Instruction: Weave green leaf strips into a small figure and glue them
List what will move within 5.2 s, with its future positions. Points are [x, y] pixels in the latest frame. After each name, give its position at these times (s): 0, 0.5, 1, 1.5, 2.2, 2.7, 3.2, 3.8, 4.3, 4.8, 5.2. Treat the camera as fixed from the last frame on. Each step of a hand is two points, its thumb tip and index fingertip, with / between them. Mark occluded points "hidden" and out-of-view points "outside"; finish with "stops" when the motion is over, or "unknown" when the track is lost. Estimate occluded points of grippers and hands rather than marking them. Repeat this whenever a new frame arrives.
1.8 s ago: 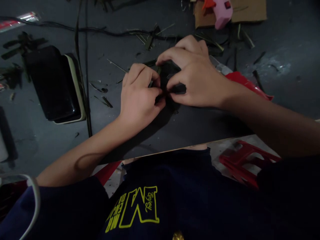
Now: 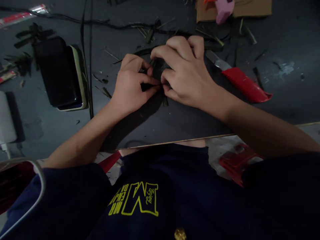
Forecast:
small folded green leaf strip: [164, 95] [166, 96] [163, 88] [161, 81] [159, 71] [160, 72] [166, 66] [165, 67] [160, 76] [157, 79] [162, 91]
left hand: [159, 84]/[159, 87] [158, 87]/[158, 84] [158, 85]/[159, 90] [164, 82]/[158, 85] [154, 70]/[158, 73] [155, 76]/[156, 71] [154, 81]/[160, 67] [153, 75]/[160, 56] [154, 77]/[152, 71] [152, 78]/[149, 74] [159, 76]/[150, 74]
right hand: [164, 83]/[165, 90] [164, 83]/[161, 88] [164, 84]/[165, 87] [156, 77]/[158, 85] [158, 73]/[160, 76] [158, 73]/[160, 77] [165, 65]/[164, 71] [168, 64]/[166, 65] [157, 74]/[162, 72] unknown

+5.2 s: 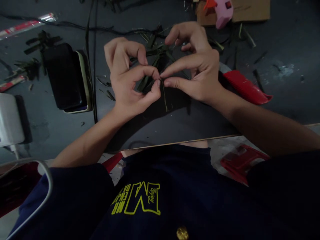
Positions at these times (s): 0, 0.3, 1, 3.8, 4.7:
small folded green leaf strip: [164, 93] [162, 94] [161, 74] [167, 89] [163, 83]
left hand: [161, 79]/[152, 78] [159, 79]/[151, 75] [162, 77]/[152, 63] unknown
right hand: [161, 79]/[159, 76] [158, 79]/[159, 77] [163, 75]/[164, 74] [164, 96]/[163, 92] [162, 82]/[162, 84]

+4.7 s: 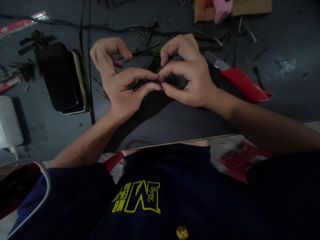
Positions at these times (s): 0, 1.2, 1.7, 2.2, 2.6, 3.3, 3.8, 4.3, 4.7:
small folded green leaf strip: [160, 83] [160, 81] [159, 79] [158, 75] [159, 79] [166, 118] [166, 118] [160, 103] [162, 99]
right hand: [158, 82]/[158, 83] [157, 83]/[160, 85] [157, 80]/[159, 81] [156, 80]/[159, 74] [157, 81]/[160, 81] [159, 85]/[162, 87] [160, 113]/[155, 112] [158, 95]/[157, 94] [158, 89]/[160, 88]

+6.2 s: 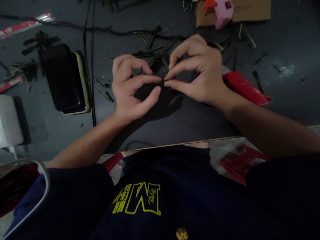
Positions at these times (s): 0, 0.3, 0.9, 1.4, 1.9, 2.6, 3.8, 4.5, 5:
small folded green leaf strip: [163, 82] [163, 84] [162, 83] [163, 84] [163, 86] [164, 88] [162, 83] [165, 89] [164, 90]
left hand: [161, 87]/[159, 82] [162, 88]/[161, 83] [161, 93]/[158, 92] [164, 92]/[160, 97] [162, 89]/[157, 93] [163, 88]/[164, 87] [165, 81]/[161, 84] [163, 96]/[171, 82] [168, 93]/[159, 90]
right hand: [160, 84]/[165, 81] [159, 83]/[165, 82] [160, 79]/[163, 82] [160, 79]/[164, 82] [161, 83]/[166, 83] [163, 88]/[169, 87] [160, 86]/[163, 82] [164, 90]/[166, 92] [161, 92]/[165, 93]

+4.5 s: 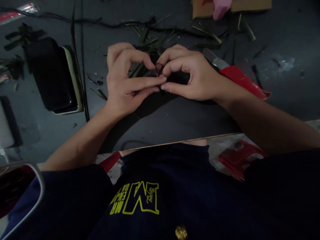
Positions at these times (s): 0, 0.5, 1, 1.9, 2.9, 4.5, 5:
small folded green leaf strip: [161, 85] [160, 86] [159, 84] [158, 75] [158, 75] [168, 88] [168, 88]
pink hot glue gun: [221, 7] [221, 7] [221, 7] [221, 7] [221, 7] outside outside
left hand: [159, 93]/[167, 78] [164, 90]/[155, 87] [160, 87]/[157, 78] [152, 79]/[159, 76] [149, 85]/[152, 72] [158, 85]/[158, 84] [159, 86]/[158, 84]
right hand: [160, 86]/[162, 89] [156, 89]/[161, 90] [156, 87]/[157, 85] [156, 71]/[160, 78] [155, 75]/[158, 81] outside unknown

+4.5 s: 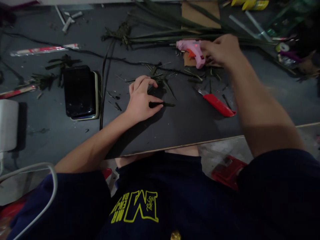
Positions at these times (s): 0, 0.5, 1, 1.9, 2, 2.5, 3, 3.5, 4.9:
pink hot glue gun: [193, 50] [191, 57] [189, 66] [184, 77] [185, 77] [185, 77] [184, 79] [184, 79] [186, 76]

